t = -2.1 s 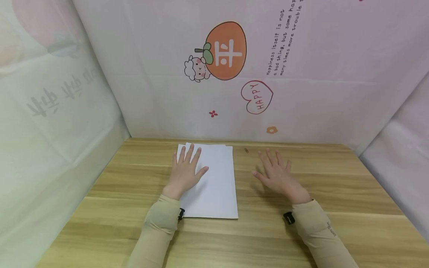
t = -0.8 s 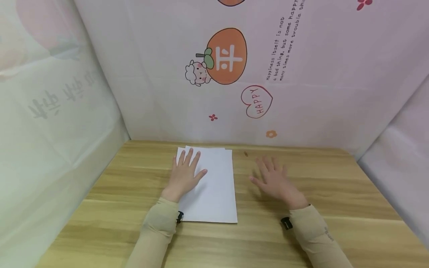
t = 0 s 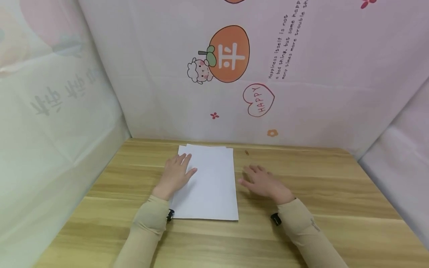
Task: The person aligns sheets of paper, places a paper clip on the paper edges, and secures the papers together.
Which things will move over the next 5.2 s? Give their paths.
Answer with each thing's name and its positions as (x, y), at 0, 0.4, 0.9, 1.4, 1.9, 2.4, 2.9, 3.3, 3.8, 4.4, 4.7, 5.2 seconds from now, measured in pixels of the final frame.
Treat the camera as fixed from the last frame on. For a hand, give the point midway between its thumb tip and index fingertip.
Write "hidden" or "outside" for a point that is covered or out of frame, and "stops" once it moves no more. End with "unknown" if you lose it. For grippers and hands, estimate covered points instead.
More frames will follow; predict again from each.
left hand: (197, 162) (190, 164) (187, 169) (188, 171) (189, 170) (188, 166) (189, 164) (190, 167) stops
right hand: (246, 174) (242, 176) (237, 174) (237, 174) (236, 175) (237, 175) (238, 175) (238, 173) (239, 171) stops

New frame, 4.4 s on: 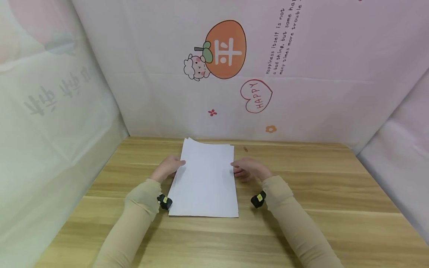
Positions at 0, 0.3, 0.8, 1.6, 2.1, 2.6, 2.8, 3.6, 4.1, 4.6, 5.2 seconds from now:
stack of white paper sheets: (206, 179) (206, 179) (205, 179) (206, 180) (207, 180) (207, 180) (207, 179) (207, 175) (208, 171) (208, 170) (208, 167)
left hand: (187, 166) (187, 166) (187, 166) (188, 167) (189, 166) (188, 166) (187, 164) (186, 160) (186, 157) stops
right hand: (237, 167) (236, 166) (236, 166) (237, 164) (237, 163) (235, 165) (235, 166) (233, 162) (235, 159) (236, 157) (237, 154)

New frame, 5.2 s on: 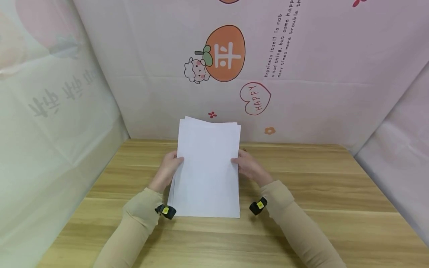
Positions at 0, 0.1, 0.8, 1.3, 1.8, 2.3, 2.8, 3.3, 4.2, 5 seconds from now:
stack of white paper sheets: (208, 168) (208, 167) (208, 164) (208, 161) (208, 159) (208, 155) (209, 152) stops
left hand: (187, 156) (187, 155) (187, 152) (188, 151) (187, 148) (188, 146) (188, 143) stops
right hand: (236, 155) (236, 154) (238, 149) (238, 147) (238, 144) (238, 141) (238, 138) stops

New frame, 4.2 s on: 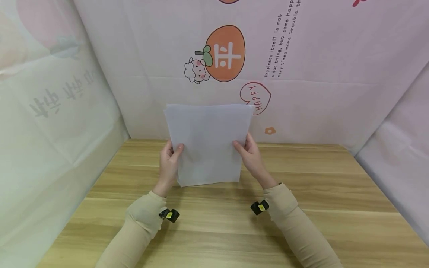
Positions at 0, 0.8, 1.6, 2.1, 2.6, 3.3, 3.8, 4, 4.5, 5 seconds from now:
left hand: (186, 140) (187, 141) (187, 143) (189, 146) (190, 149) (190, 147) (191, 147) (191, 148) (193, 153) (195, 159)
right hand: (239, 135) (239, 136) (237, 141) (236, 143) (236, 144) (236, 142) (237, 144) (237, 144) (236, 148) (234, 154)

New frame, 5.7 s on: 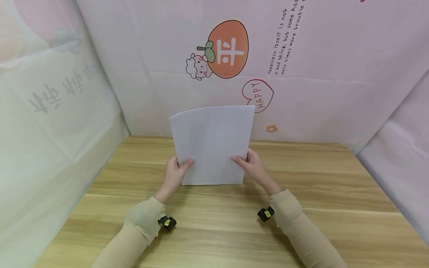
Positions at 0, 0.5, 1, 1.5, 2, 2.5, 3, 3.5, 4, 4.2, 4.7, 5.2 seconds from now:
left hand: (197, 156) (197, 158) (196, 163) (197, 165) (197, 164) (197, 161) (197, 158) (198, 156) (197, 151) (197, 148) (197, 147) (196, 144)
right hand: (236, 153) (237, 155) (237, 163) (237, 165) (238, 164) (236, 161) (236, 157) (236, 154) (238, 149) (237, 148) (238, 146) (239, 143)

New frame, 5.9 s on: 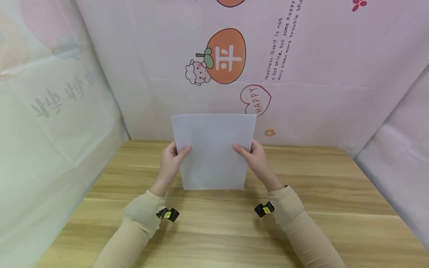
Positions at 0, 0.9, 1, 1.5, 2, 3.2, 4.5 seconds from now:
left hand: (193, 143) (191, 138) (191, 138) (191, 136) (190, 135) (189, 129) (185, 124)
right hand: (239, 142) (241, 138) (241, 137) (241, 136) (241, 134) (243, 126) (248, 122)

